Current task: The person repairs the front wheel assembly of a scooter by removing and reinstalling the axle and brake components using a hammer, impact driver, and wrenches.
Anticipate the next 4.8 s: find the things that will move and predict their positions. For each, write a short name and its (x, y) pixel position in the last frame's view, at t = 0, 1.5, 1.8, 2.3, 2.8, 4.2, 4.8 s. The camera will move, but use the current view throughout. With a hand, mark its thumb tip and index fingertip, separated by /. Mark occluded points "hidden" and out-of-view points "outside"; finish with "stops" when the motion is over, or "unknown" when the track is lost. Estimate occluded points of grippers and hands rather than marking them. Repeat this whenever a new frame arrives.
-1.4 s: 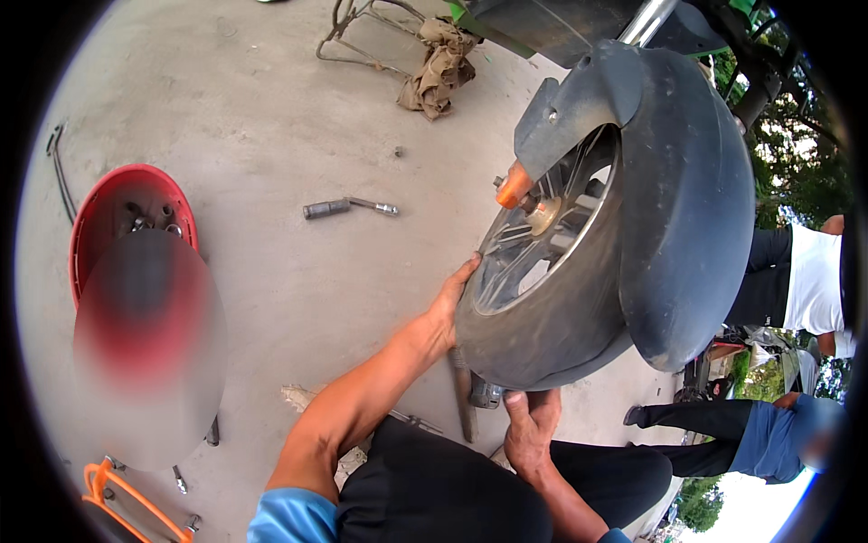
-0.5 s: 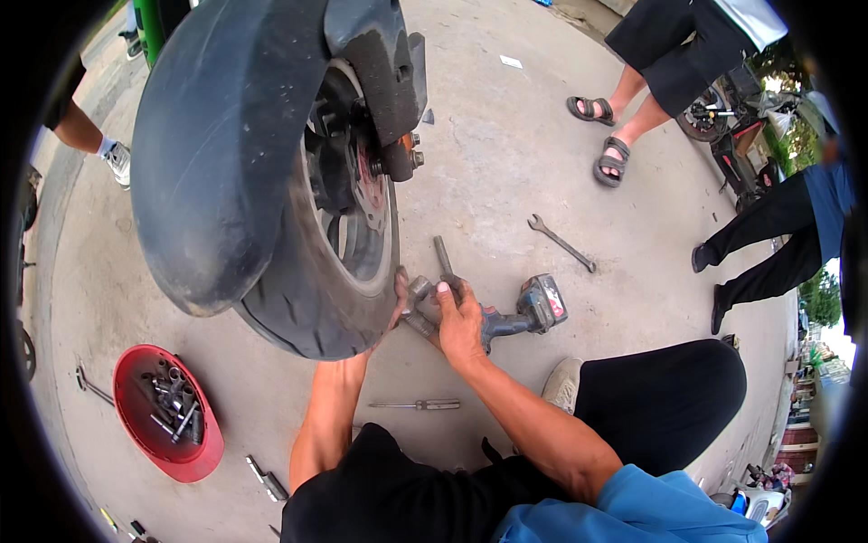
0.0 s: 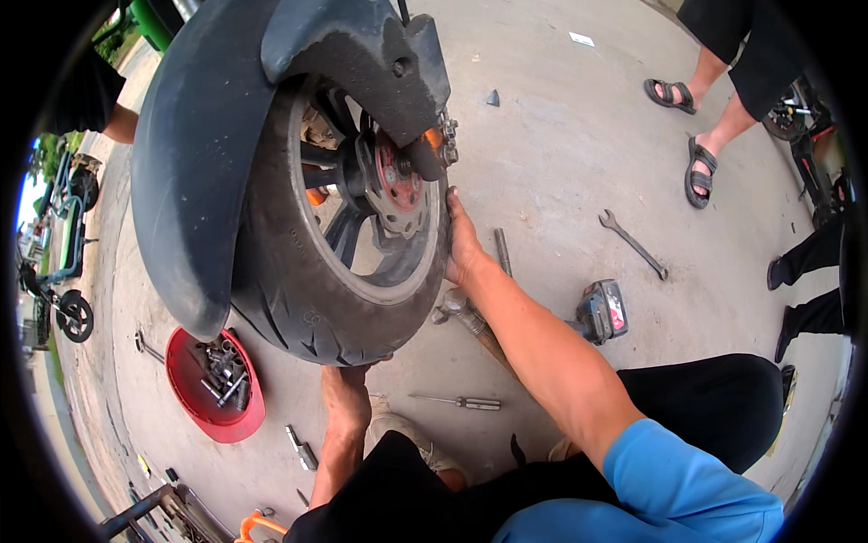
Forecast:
scooter front wheel with black tire: (355, 204) (309, 215) (298, 223) (279, 241) (264, 240) (363, 211) (395, 261)
left hand: (332, 342)/(350, 320) (270, 377)/(220, 329) (263, 396)/(215, 347) (265, 418)/(214, 367) (244, 417)/(213, 371) (396, 379)/(357, 311) (422, 359)/(363, 276)
right hand: (454, 193)/(416, 205) (425, 120)/(413, 124) (412, 116)/(403, 109) (414, 116)/(399, 108) (416, 122)/(408, 106) (435, 226)/(450, 198) (460, 219)/(420, 223)

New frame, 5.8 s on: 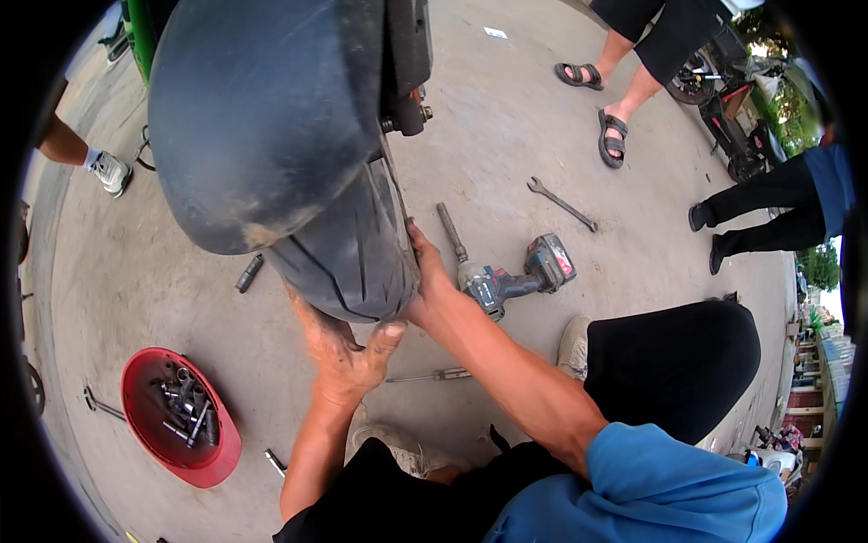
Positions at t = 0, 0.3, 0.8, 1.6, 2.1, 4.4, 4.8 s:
scooter front wheel with black tire: (350, 238) (381, 248) (334, 174) (334, 185) (331, 185) hidden hidden
small metal axle nut: hidden (243, 196) (243, 196) hidden hidden (276, 202) (278, 180)
left hand: (405, 331)/(296, 256) (437, 315)/(314, 240) (428, 320)/(372, 248) (393, 333)/(340, 281) (391, 330)/(345, 285) (289, 208)/(285, 194) (285, 182)/(284, 175)
right hand: (407, 219)/(362, 228) (421, 228)/(384, 232) (435, 232)/(398, 226) (403, 226)/(364, 230) (406, 226)/(367, 229) unknown

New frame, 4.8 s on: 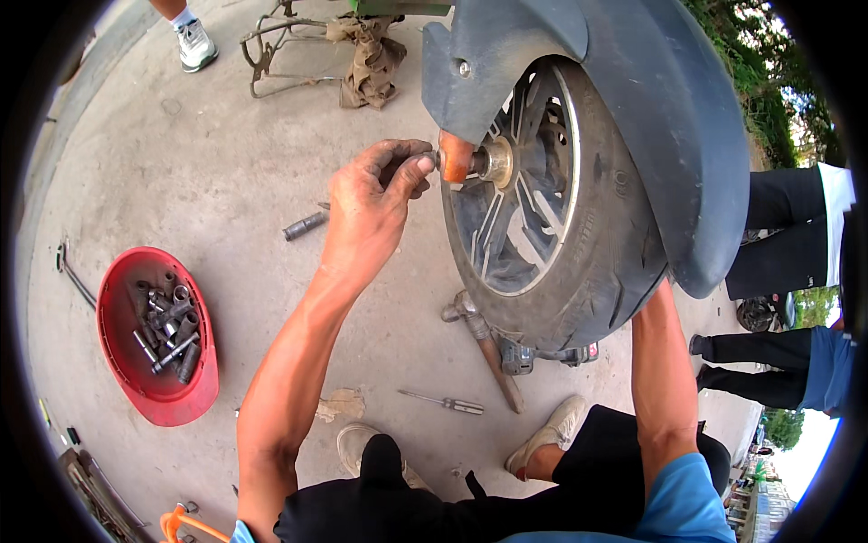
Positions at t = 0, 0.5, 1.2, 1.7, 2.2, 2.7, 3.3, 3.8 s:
blue cordless impact driver: (542, 356) (542, 356) (542, 356) (542, 356) (542, 356) (546, 364) (535, 380) (570, 382)
long dark socket extension: hidden hidden hidden hidden hidden hidden (380, 363) (408, 372)
left hand: (430, 162)/(424, 153) (430, 153)/(424, 157) (433, 172)/(426, 152) (433, 169)/(424, 164) (428, 158)/(417, 149) (430, 337)/(427, 297) (427, 373)/(426, 344) (378, 381)/(383, 375)

